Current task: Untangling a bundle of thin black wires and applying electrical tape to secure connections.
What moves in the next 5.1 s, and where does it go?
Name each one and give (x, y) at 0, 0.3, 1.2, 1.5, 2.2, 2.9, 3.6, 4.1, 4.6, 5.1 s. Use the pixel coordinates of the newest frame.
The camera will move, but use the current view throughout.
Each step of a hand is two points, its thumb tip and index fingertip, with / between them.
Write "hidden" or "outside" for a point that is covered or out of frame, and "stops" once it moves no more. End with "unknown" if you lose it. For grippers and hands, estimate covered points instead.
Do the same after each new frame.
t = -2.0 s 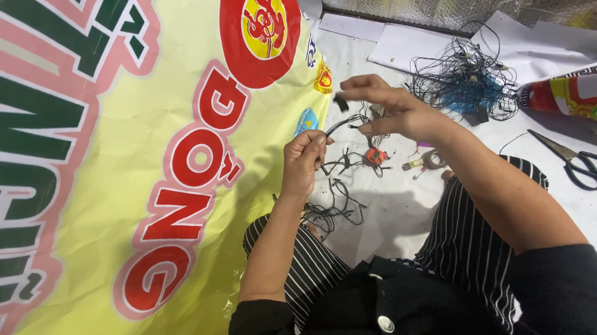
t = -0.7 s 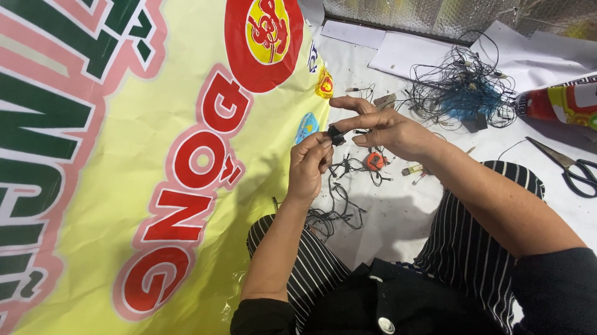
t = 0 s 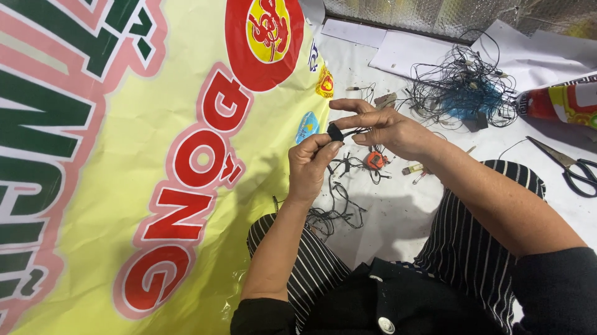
thin black wire strand: (349, 134) (349, 137) (358, 150) (351, 159) (348, 162) (351, 158) (351, 160) (349, 166) (346, 164) (350, 171)
piece of black electrical tape: (335, 132) (336, 136) (344, 146) (342, 144) (345, 146) (348, 146) (353, 150) (353, 152) (354, 148) (365, 143)
left hand: (338, 147)/(338, 146) (338, 147)/(338, 154) (343, 158)/(341, 162) (342, 154)/(341, 158) (345, 155)/(345, 158) (346, 151)/(348, 145) (347, 151)/(348, 156) (347, 154)/(353, 156) (346, 151)/(348, 149) (353, 137)/(358, 142)
right hand: (355, 141)/(333, 127) (357, 139)/(334, 131) (368, 134)/(354, 120) (357, 158)/(346, 144) (358, 147)/(350, 146) (356, 140)/(357, 141) (356, 146)/(356, 145) (357, 147)/(357, 149) (359, 141)/(357, 145) (371, 132)/(367, 139)

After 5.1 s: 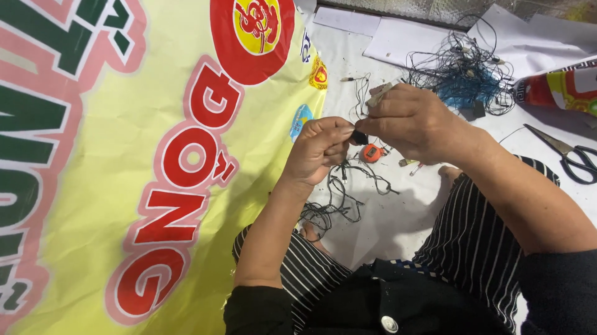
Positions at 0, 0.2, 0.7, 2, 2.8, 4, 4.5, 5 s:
thin black wire strand: (344, 166) (343, 165) (345, 165) (359, 138) (359, 139) (361, 139) (358, 136) (358, 133)
piece of black electrical tape: (359, 137) (358, 134) (357, 133) (363, 123) (363, 126) (363, 131) (362, 134) (364, 129)
right hand: (365, 125)/(361, 132) (363, 120)/(363, 126) (362, 122)/(356, 123) (367, 123)/(369, 128) (368, 126)/(373, 133) (367, 131)/(367, 121) (365, 129)/(362, 127) (370, 128)/(366, 128)

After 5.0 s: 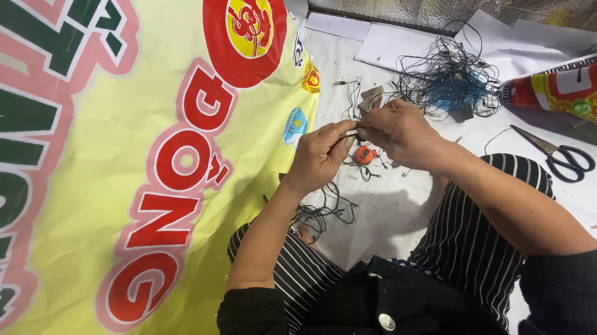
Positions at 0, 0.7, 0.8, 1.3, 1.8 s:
left hand: (348, 138)/(356, 131) (348, 138)/(356, 141) (349, 136)/(356, 141) (349, 137)/(355, 147) (352, 139)/(356, 148)

